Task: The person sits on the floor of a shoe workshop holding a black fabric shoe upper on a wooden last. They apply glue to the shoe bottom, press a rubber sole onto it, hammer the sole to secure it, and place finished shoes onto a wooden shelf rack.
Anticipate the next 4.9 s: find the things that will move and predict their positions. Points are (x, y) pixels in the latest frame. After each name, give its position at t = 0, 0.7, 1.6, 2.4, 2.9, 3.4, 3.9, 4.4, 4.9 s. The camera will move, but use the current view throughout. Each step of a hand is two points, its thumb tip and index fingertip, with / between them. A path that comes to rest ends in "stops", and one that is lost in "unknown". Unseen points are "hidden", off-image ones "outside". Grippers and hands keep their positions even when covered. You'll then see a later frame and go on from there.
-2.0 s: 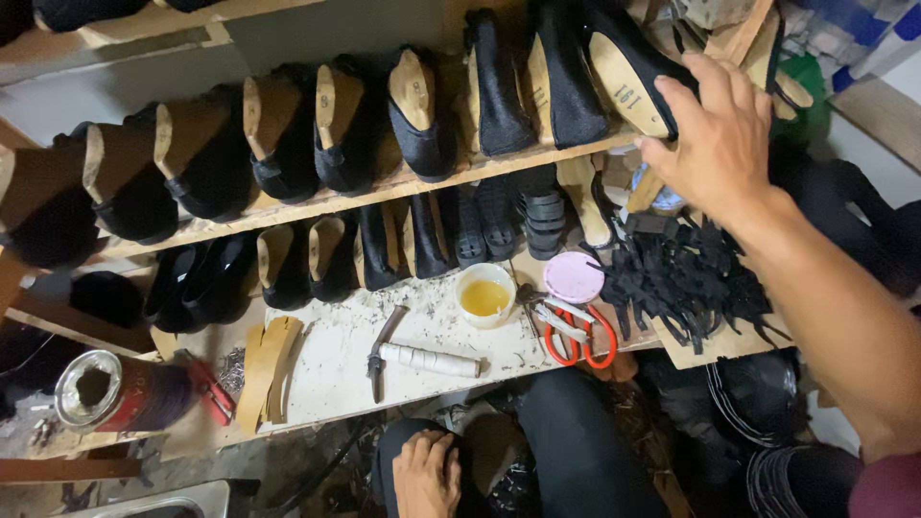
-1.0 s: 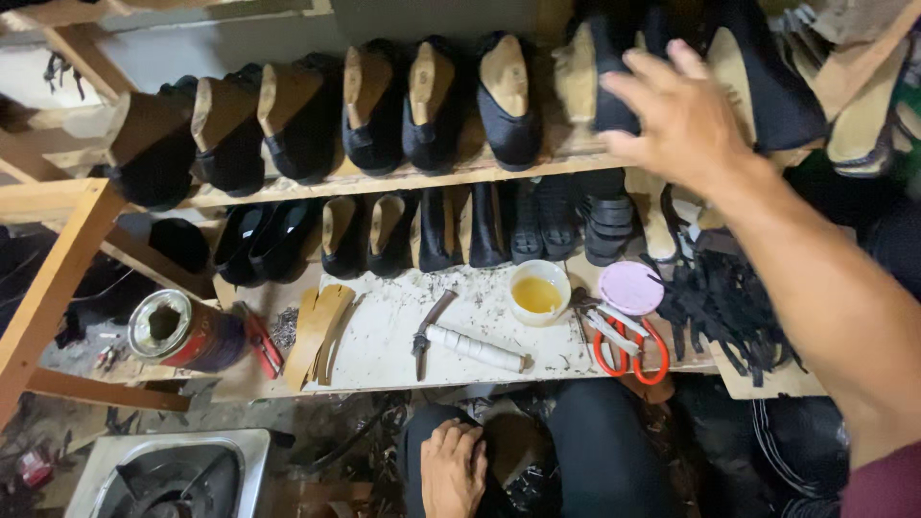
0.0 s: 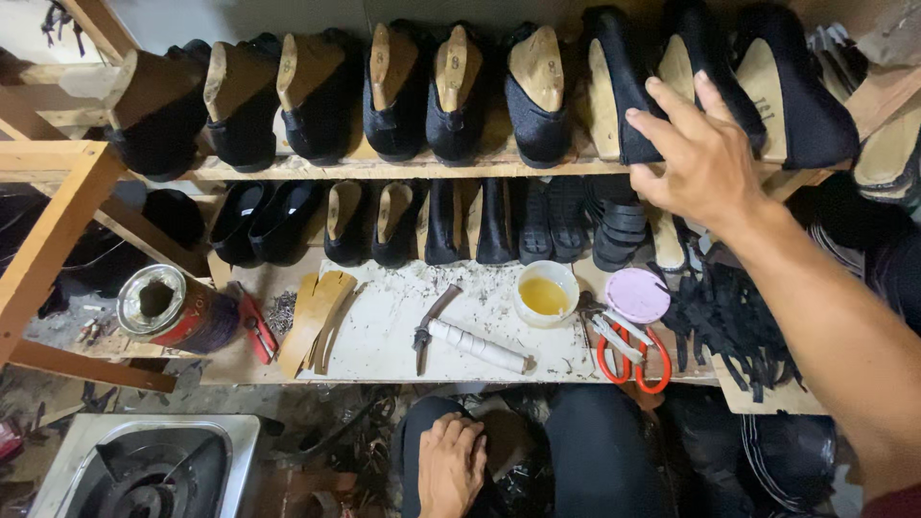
black fabric shoe on wooden last: (538, 95) (538, 95) (541, 83) (530, 69) (530, 69) (542, 84) (527, 90) (530, 86) (537, 83)
black fabric shoe on wooden last: (242, 104) (242, 104) (242, 104) (242, 104) (242, 104) (242, 104) (242, 104) (229, 84) (209, 66)
left hand: (483, 440)/(481, 424) (482, 444)/(479, 428) (477, 427)/(474, 416) (371, 213)/(358, 177) (337, 123)/(285, 91) (344, 126)/(289, 91) (302, 148)/(250, 118) (259, 104)/(198, 60) (258, 125)/(191, 85)
right hand: (636, 166)/(634, 114) (548, 156)/(568, 81) (526, 148)/(577, 65) (439, 147)/(470, 68) (476, 142)/(487, 59) (529, 134)/(566, 58) (522, 121)/(526, 88) (520, 115)/(541, 80) (526, 115)/(551, 70)

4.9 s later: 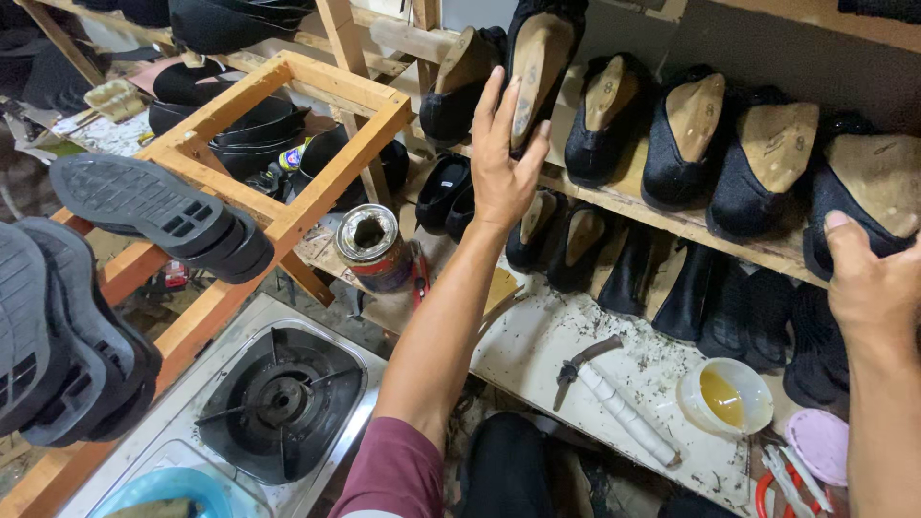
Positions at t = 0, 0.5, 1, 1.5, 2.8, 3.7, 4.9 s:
black fabric shoe on wooden last: (685, 138) (685, 138) (685, 138) (685, 138) (685, 138) (669, 110) (604, 118)
black fabric shoe on wooden last: (607, 118) (607, 118) (607, 118) (607, 118) (606, 81) (599, 104) (560, 66)
black fabric shoe on wooden last: (540, 65) (502, 65) (414, 24) (441, 40) (439, 53) stops
left hand: (544, 127)/(516, 76) (496, 116)/(476, 61) (416, 45)/outside (450, 45)/(434, 31) (603, 147)/(580, 78) (670, 131)/(638, 84) (555, 110)/(541, 47)
right hand: (833, 218)/(890, 181) (835, 231)/outside (833, 224)/outside (835, 223)/(892, 183) (827, 227)/(920, 178) (823, 220)/(918, 175) (832, 226)/outside

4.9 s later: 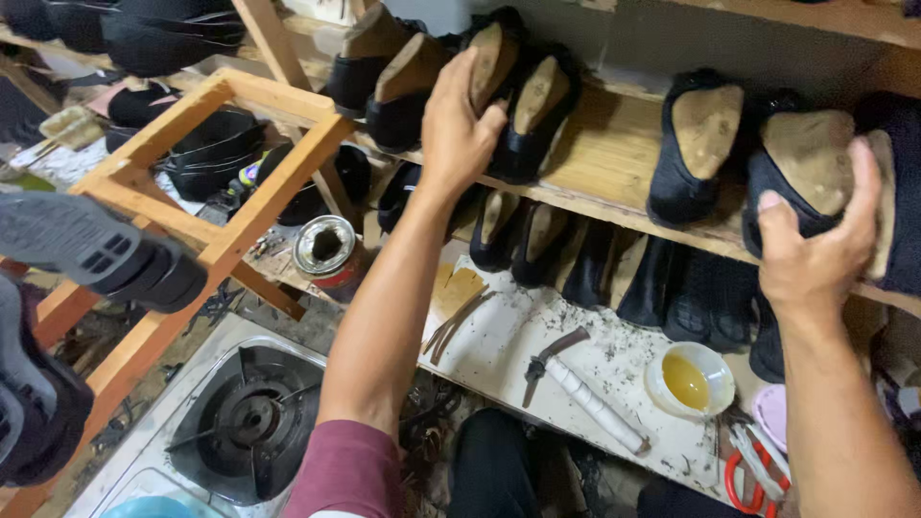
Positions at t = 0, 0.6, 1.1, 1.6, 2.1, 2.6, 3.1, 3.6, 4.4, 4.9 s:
black fabric shoe on wooden last: (803, 170) (802, 179) (802, 179) (802, 179) (857, 180) (589, 288) (619, 179) (641, 123) (634, 139) (634, 139)
black fabric shoe on wooden last: (696, 147) (696, 147) (696, 147) (696, 147) (696, 147) (696, 147) (708, 132) (732, 149) (724, 159) (724, 159)
black fabric shoe on wooden last: (537, 112) (537, 112) (541, 110) (559, 125) (559, 125) (559, 125) (559, 125) (559, 125) (563, 115) (565, 116)
black fabric shoe on wooden last: (492, 65) (490, 80) (496, 83) (491, 104) stops
left hand: (493, 109)/(471, 47) (500, 109)/(476, 46) (510, 104)/(478, 38) (501, 131)/(468, 73) (638, 303)/(641, 234) (638, 428)/(583, 309) (618, 266)/(578, 194) (660, 152)/(619, 93) (573, 155)/(532, 94) (567, 142)/(541, 84)
right hand: (769, 205)/(852, 154) (552, 222)/(598, 141) (529, 130)/(538, 49) (570, 196)/(603, 127) (839, 185)/outside (610, 427)/(645, 375) (675, 163)/(764, 86) (699, 177)/(771, 110) outside/(676, 497) outside

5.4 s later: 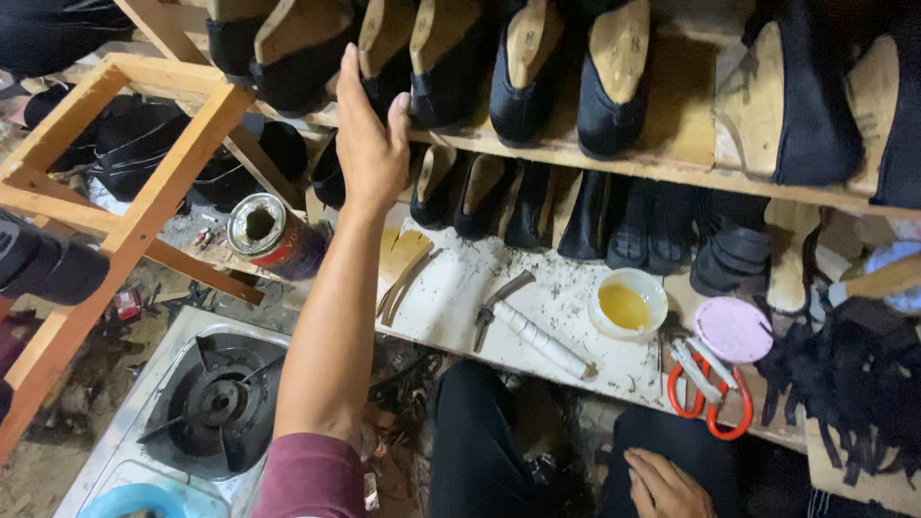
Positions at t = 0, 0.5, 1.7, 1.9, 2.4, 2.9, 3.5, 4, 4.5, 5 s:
small stack of black rubber soles: hidden hidden outside outside outside (715, 496) (652, 491) (669, 499) (677, 500) outside
left hand: (401, 103)/(346, 51) (537, 414)/(561, 389) (559, 504)/(575, 483) (560, 509)/(575, 485) (590, 501)/(596, 486) (678, 488)/(678, 436) (597, 440)/(676, 460) (621, 452)/(693, 475) (635, 466)/(717, 498) outside
right hand: (632, 472)/(628, 453) (629, 486)/(625, 461) outside outside outside outside outside outside outside outside

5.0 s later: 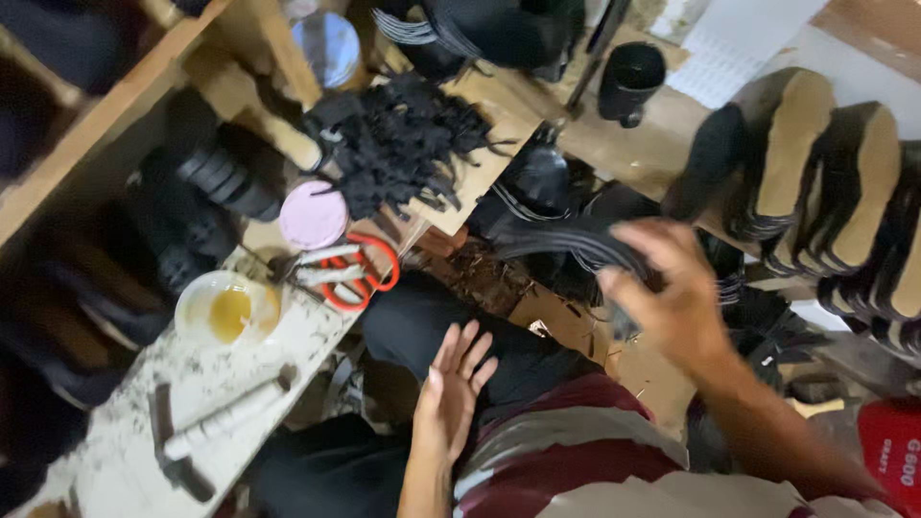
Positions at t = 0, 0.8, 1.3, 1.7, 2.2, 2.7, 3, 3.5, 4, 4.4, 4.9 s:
small stack of black rubber soles: (583, 248) (687, 128) hidden hidden hidden hidden hidden hidden hidden hidden hidden
black rubber sole with grid tread: (216, 161) (216, 161) (216, 161) (216, 161) (216, 161) (216, 161) (216, 161) (216, 161) (210, 177) (166, 222) (235, 472)
left hand: (431, 370)/(457, 325) (384, 404)/(403, 360) (510, 431)/(446, 360) (512, 346)/(494, 299) (501, 330)/(462, 298) (452, 443)/(414, 406) outside (375, 482)/(341, 473) (372, 479)/(342, 471) (344, 478)/(314, 452) (210, 511)/(237, 423)
right hand: (607, 281)/(618, 235) (646, 188)/(680, 140) (453, 329)/(429, 303) (455, 290)/(466, 324) (428, 314)/(449, 330) (385, 323)/(407, 356) (404, 351)/(392, 367) (339, 305)/(326, 298) (180, 173)/(188, 135) (232, 219)/(228, 212) (380, 431)/(357, 425)

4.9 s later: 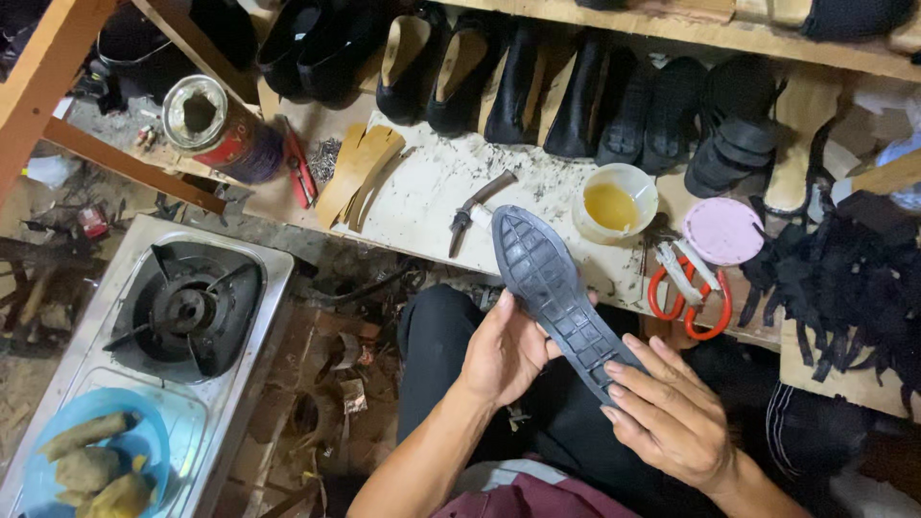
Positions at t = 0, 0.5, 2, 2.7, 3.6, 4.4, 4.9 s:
black fabric shoe on wooden last: hidden hidden outside (782, 154) (443, 375) (414, 383) (526, 403)
black rubber sole with grid tread: (564, 305) (552, 312) (569, 437) (566, 456) (566, 456) (583, 417) (500, 238)
left hand: (507, 290)/(566, 272) (491, 300)/(553, 269) (486, 396)/(486, 369) (491, 401)/(482, 357) (415, 347)/(425, 314) (386, 350)/(380, 329) (514, 369)/(499, 347)
right hand: (609, 403)/(616, 384) (604, 411)/(610, 391) (743, 33)/outside (919, 255)/(823, 167) (498, 474)/(503, 394) (602, 412)/(598, 394) (504, 264)/(507, 240)

